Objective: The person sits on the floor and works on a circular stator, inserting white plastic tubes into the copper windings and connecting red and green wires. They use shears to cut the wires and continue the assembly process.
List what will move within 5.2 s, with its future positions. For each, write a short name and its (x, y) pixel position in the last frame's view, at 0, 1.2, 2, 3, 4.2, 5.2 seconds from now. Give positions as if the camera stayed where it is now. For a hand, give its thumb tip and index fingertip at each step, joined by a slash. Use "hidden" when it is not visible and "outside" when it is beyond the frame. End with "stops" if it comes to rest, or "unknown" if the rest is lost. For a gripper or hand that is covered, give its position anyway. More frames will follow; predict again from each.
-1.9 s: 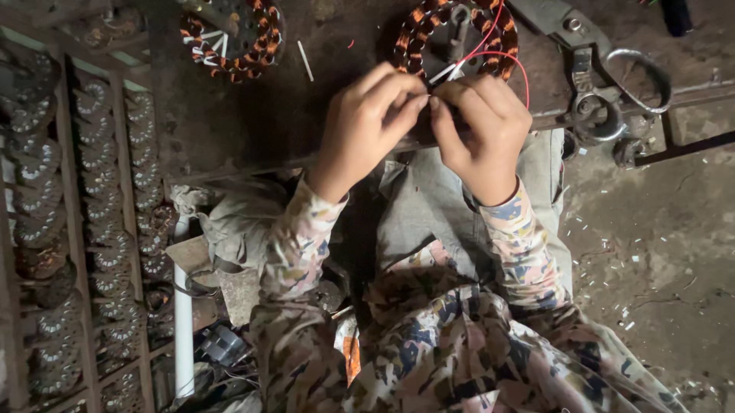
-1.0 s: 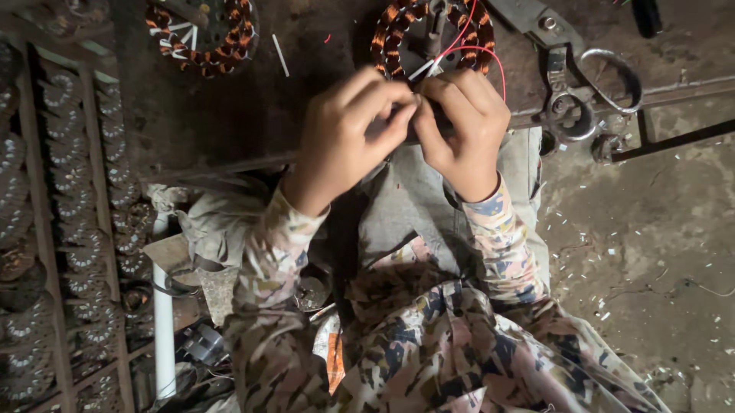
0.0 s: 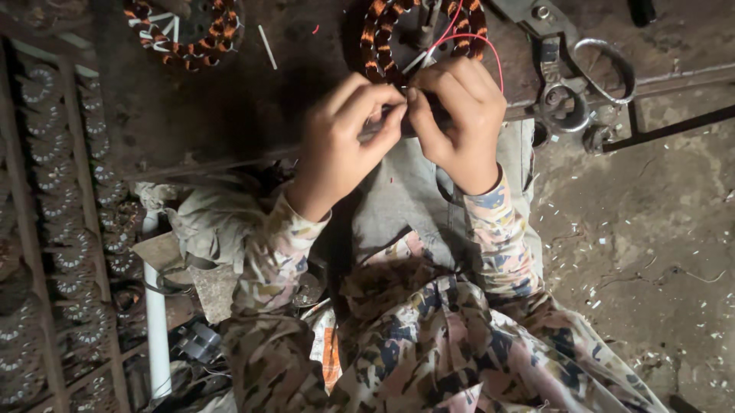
large metal shears: (548, 32) (548, 32) (548, 32) (548, 32) (590, 36) (458, 207)
green wire: hidden hidden hidden (435, 98) (460, 82) (450, 111)
left hand: (401, 109)/(395, 100) (396, 80)/(391, 75) (405, 116)/(401, 105) (399, 104)/(398, 93) (394, 93)/(387, 77) (395, 98)/(386, 84)
right hand: (416, 90)/(420, 83) (414, 98)/(419, 90) (420, 101)/(424, 91) (419, 104)/(423, 93) (570, 108)/(603, 94) (446, 255)/(468, 244)

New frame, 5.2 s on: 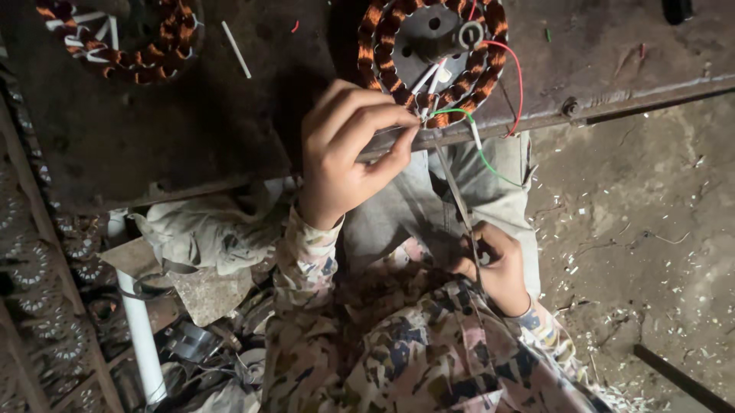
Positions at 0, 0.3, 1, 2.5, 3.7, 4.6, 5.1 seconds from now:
large metal shears: (465, 218) (464, 219) (468, 223) (628, 30) stops
round stator with copper windings and red leads: (432, 52) (432, 52) (432, 52) (432, 52) (440, 32) (436, 44) (436, 45)
green wire: (480, 150) (479, 151) (476, 149) (498, 126) (492, 120) (518, 127) (517, 127)
white plastic tube: (475, 134) (475, 134) (475, 134) (557, 162) (468, 124) (482, 137) (483, 139)
left hand: (410, 125)/(403, 116) (411, 131)/(405, 120) (415, 129)/(408, 120) (420, 125)/(431, 115) (439, 121)/(434, 99) (426, 126)/(432, 103) (431, 122)/(428, 110)
right hand: (451, 264)/(471, 248) (449, 259)/(469, 244) (450, 260)/(476, 251) (529, 152)/(537, 129) (463, 125)/(475, 113) (505, 141)/(526, 122) (486, 148)/(507, 119)

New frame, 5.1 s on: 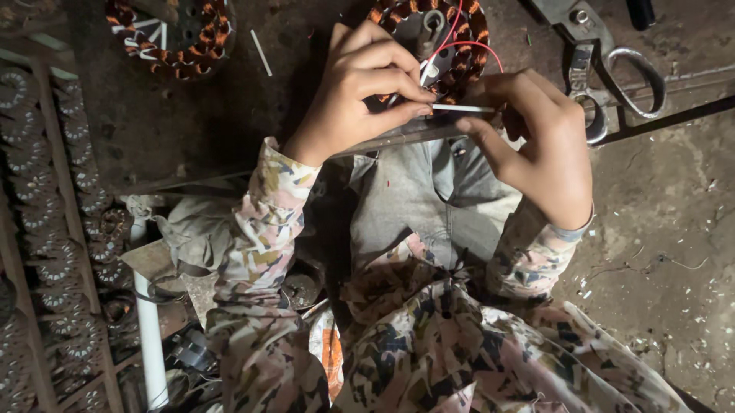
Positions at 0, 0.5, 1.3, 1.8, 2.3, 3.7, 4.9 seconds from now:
white plastic tube: (463, 108) (456, 108) (448, 105) (455, 109) (456, 106) (447, 104) (451, 98)
left hand: (425, 112)/(422, 100) (426, 111)/(421, 99) (424, 111)/(420, 100) (416, 114)/(425, 94) (415, 111)/(416, 99) (398, 110)/(408, 98) (425, 109)/(424, 92)
right hand: (472, 129)/(488, 102) (459, 117)/(477, 100) (464, 109)/(477, 109) (478, 118)/(492, 109) (480, 116)/(499, 102) (484, 120)/(485, 101) (484, 110)/(488, 95)

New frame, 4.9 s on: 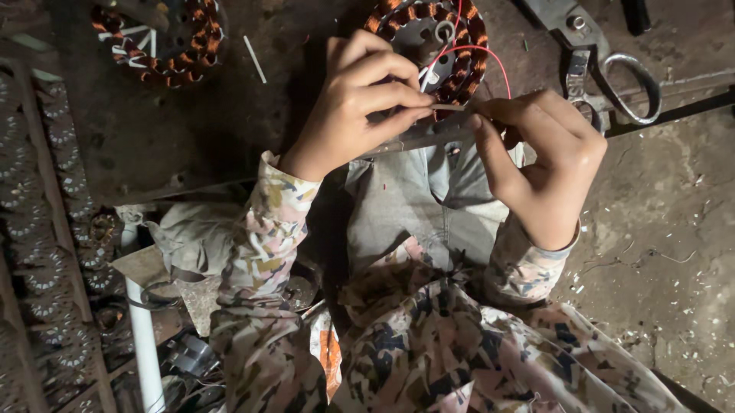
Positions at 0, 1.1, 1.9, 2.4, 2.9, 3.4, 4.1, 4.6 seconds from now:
green wire: hidden (447, 159) (472, 149) (443, 183) (446, 163) (432, 163) (439, 159) (447, 142)
white plastic tube: (449, 107) (430, 118) stops
left hand: (424, 116)/(422, 100) (395, 99)/(416, 88) (399, 98)/(421, 90) (398, 101)/(419, 89) (398, 104)/(417, 95) (401, 113)/(419, 102) stops
right hand: (483, 119)/(487, 105) (457, 174)/(459, 179) (502, 150)/(486, 135) (488, 165)/(476, 158) (461, 173)/(447, 161) (463, 189)/(441, 168) (463, 190)/(444, 164) (445, 168)/(427, 150)

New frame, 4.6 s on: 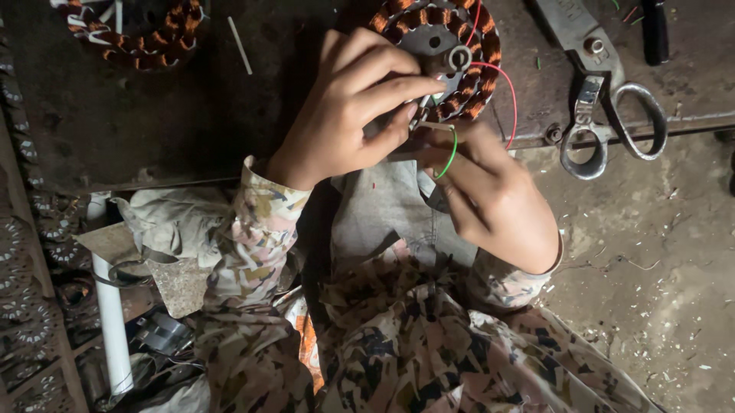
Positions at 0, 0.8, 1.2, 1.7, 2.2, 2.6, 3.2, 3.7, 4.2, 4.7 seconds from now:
round stator with copper windings and red leads: (436, 63) (441, 59) (434, 44) (449, 43) (448, 49) (459, 65) (466, 53) (450, 59) stops
green wire: (451, 155) (470, 135) (487, 122) (489, 129) (502, 124) (492, 132) (488, 63) (472, 91) (481, 86) (489, 83)
white plastic tube: (438, 126) (438, 126) (465, 115) (467, 122) (469, 130) (471, 136) (471, 136) (421, 143) (427, 140) (411, 121)
left hand: (402, 110)/(432, 88) (414, 109)/(446, 87) (423, 97)/(417, 94) (436, 91)/(432, 83) (441, 84)/(440, 74) (439, 80)/(441, 69) (459, 97)/(459, 70) (412, 128)/(412, 113) (417, 134)/(415, 118) (400, 118)/(391, 109)
right hand: (446, 181)/(430, 162) (453, 171)/(457, 141) (461, 147)/(478, 135) (455, 159)/(468, 133) (461, 144)/(475, 134) (527, 151)/(532, 122) (469, 80)/(487, 72) (488, 76)/(492, 83) (505, 72)/(503, 80) (543, 67)/(530, 68)

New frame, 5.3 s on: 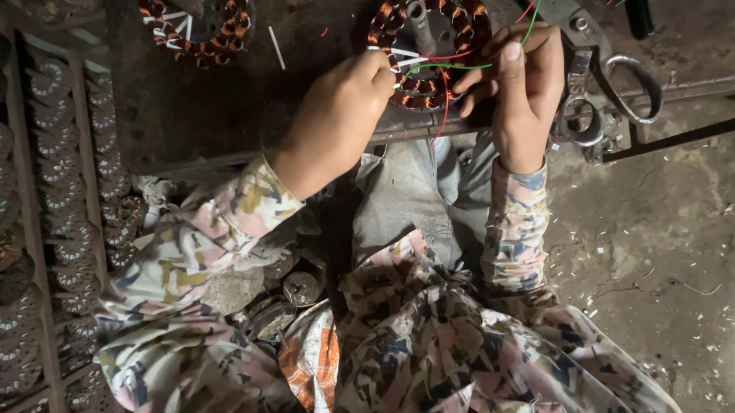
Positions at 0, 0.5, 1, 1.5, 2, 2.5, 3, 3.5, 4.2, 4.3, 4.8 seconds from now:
green wire: (471, 67) (473, 69) (468, 69) (476, 60) (491, 56) (480, 62) (478, 63) (471, 61) (476, 63) stops
white plastic tube: (397, 84) (389, 67) (387, 68) (385, 97) (381, 80) (380, 84) (383, 77) (383, 70) (393, 83) (396, 84) (400, 75)
left hand: (382, 91)/(383, 84) (391, 85)/(381, 85) (382, 96)/(374, 92) (387, 109)/(391, 88) (394, 114)/(394, 88) (390, 114)/(385, 101) (390, 108)/(390, 86) (381, 102)/(393, 85) (389, 94)/(381, 86) stops
right hand: (515, 48)/(507, 55) (512, 49)/(506, 60) (511, 46)/(505, 58) (518, 36)/(510, 38) (539, 39)/(549, 15) (524, 32)/(513, 43) (521, 34)/(514, 55) (515, 33)/(507, 53) (530, 39)/(515, 52) (534, 40)/(517, 52) (539, 37)/(519, 49)

